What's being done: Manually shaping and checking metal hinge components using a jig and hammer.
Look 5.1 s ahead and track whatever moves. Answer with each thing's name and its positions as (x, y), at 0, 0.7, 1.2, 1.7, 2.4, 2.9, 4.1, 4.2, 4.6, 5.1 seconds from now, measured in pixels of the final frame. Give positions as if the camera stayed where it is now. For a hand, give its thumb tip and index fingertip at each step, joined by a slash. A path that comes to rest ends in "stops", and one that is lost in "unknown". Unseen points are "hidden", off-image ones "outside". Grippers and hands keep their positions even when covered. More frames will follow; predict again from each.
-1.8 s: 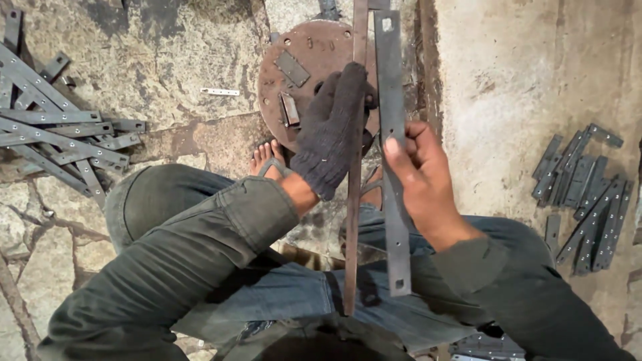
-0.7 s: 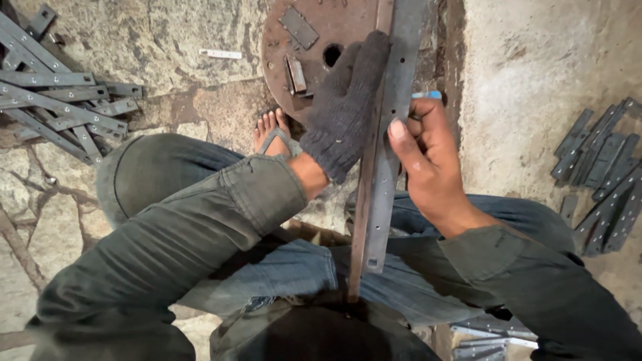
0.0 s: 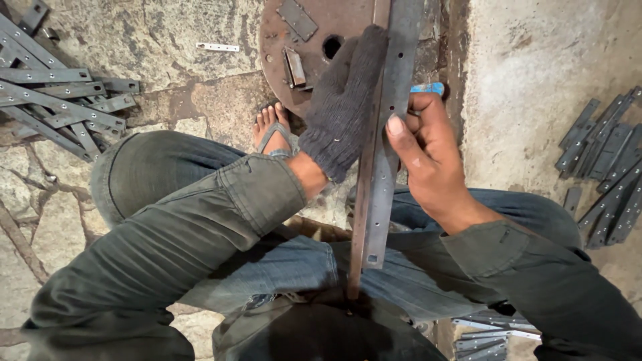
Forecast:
gray perforated metal hinge strip: (392, 108) (392, 106) (394, 102) (472, 80) (533, 58) (522, 49) (359, 53) (359, 56) (354, 55) (353, 48)
long rusty straight metal bar: (370, 120) (373, 128) (371, 128) (375, 107) (383, 123) (342, 140) stops
blue-headed hammer: (427, 91) (427, 91) (427, 91) (427, 91) (427, 91) (427, 91) (422, 109) (422, 111) (415, 112) (379, 84)
left hand: (376, 55)/(382, 35) (374, 60)/(377, 52) (377, 57)/(379, 59) (396, 91)/(380, 94) (378, 146)/(369, 145) (452, 135)/(441, 144) (329, 108)/(317, 113) (330, 108)/(318, 114) (328, 108)/(317, 112) (321, 108)/(315, 110)
right hand: (394, 123)/(394, 114) (395, 119)/(396, 113) (394, 117)/(397, 110) (485, 73)/(510, 55) (522, 75)/(541, 62) (561, 27)/(577, 8) (413, 130)/(425, 128) (413, 129)/(426, 130) (413, 138)/(425, 146) (384, 104)/(401, 109)

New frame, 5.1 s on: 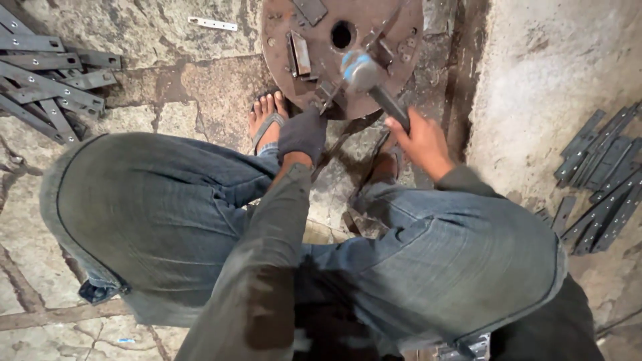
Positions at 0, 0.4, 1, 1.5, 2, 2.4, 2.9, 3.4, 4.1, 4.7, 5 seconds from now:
gray perforated metal hinge strip: (361, 52) (354, 63) (372, 39) (370, 43) (372, 48) (370, 59) (370, 53) (383, 66) (384, 58) stops
blue-headed hammer: (386, 100) (395, 83) (415, 80) (428, 117) (417, 138) (419, 137) (420, 129) (423, 133) stops
left hand: (321, 115)/(314, 115) (326, 113)/(314, 115) (323, 113)/(315, 114) (325, 114)/(317, 112) (328, 114)/(322, 111) (331, 121)/(324, 110) stops
right hand: (389, 120)/(406, 125) (397, 107)/(413, 113) (436, 108)/(453, 98) (417, 112)/(421, 110) (410, 117)/(412, 119) (408, 124)/(408, 123) (405, 118)/(406, 118) (408, 126)/(409, 123) stops

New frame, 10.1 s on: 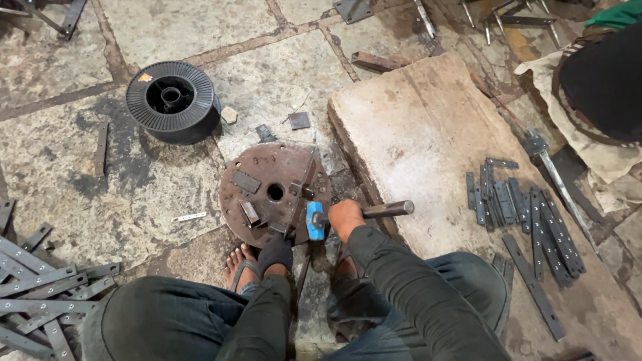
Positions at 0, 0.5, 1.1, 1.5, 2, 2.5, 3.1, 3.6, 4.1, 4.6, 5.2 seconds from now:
gray perforated metal hinge strip: (301, 191) (300, 191) (301, 195) (304, 193) (304, 206) (300, 205) (299, 212) (300, 217) (295, 208) (297, 212) (307, 216)
blue-headed hammer: (347, 216) (345, 215) (347, 217) (312, 217) (320, 198) (307, 207) (313, 191) (308, 212) (307, 211) (315, 187) (332, 182)
left hand: (289, 238)/(282, 237) (288, 240)/(282, 235) (288, 240)/(284, 239) (287, 247)/(285, 247) (285, 251)/(282, 252) (287, 259)/(281, 259) (287, 260)/(281, 265) (287, 253)/(282, 258) (283, 252)/(282, 253) (287, 254)/(280, 260) (296, 257)/(290, 261)
right hand: (338, 217)/(339, 217) (337, 216)/(339, 216) (343, 221)/(343, 217) (324, 235)/(342, 234) (325, 214)/(343, 228) (313, 223)/(325, 224) (320, 206)/(341, 217) (316, 226)/(334, 235) (316, 228)/(335, 235) (320, 198)/(338, 212) (337, 193)/(354, 204)

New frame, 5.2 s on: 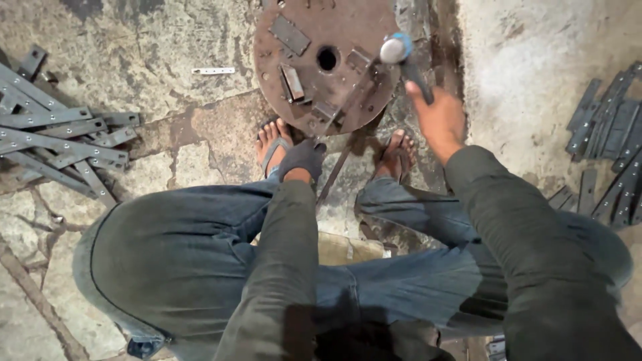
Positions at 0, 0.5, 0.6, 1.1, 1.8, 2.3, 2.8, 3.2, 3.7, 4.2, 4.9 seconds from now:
gray perforated metal hinge strip: (351, 92) (356, 76) (357, 71) (356, 73) (357, 83) (350, 83) (369, 111) (431, 133) (463, 166) (455, 167) (491, 176)
long rusty straight metal bar: (344, 157) (344, 157) hidden hidden hidden hidden hidden hidden hidden (345, 156) (462, 157)
blue-headed hammer: (413, 75) (432, 80) (429, 83) (441, 71) (466, 71) (453, 32) outside stops
left hand: (323, 145)/(316, 144) (342, 139)/(339, 158) (345, 136)/(341, 157) (352, 136)/(343, 162) (355, 139)/(349, 165) (348, 146)/(340, 168) (385, 174)/(379, 177) (384, 222)/(384, 215) (358, 193)/(339, 185) (338, 188)/(326, 180) (505, 121)/(500, 118)
right hand: (409, 84)/(424, 103) (425, 94)/(435, 95) (422, 97)/(429, 104) (439, 92)/(454, 88) (466, 84)/(467, 68) (461, 50)/(458, 24) (393, 152)/(413, 134) (414, 147)/(419, 142) (469, 160)/(472, 158) (465, 166)/(460, 157) (489, 182)/(499, 164)

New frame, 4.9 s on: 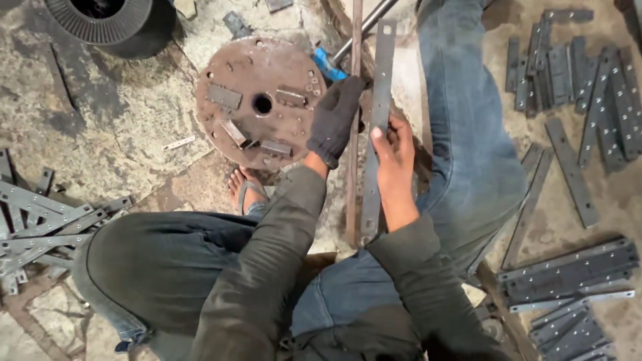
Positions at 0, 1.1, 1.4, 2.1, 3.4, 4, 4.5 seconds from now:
gray perforated metal hinge strip: (378, 128) (384, 111) (383, 113) (380, 114) (378, 114) stops
long rusty straight metal bar: (354, 125) (369, 116) (366, 122) (364, 125) (361, 123) (355, 120) (357, 120)
left hand: (356, 84)/(364, 84) (375, 78)/(378, 78) (371, 77)/(375, 76) (367, 85)/(370, 77) (360, 79)/(366, 73) stops
right hand: (376, 132)/(382, 116) (382, 115)/(387, 103) (381, 116)/(386, 104) (379, 119)/(384, 106) (379, 118)/(378, 103) (373, 116)/(378, 100) (372, 115)/(377, 98)

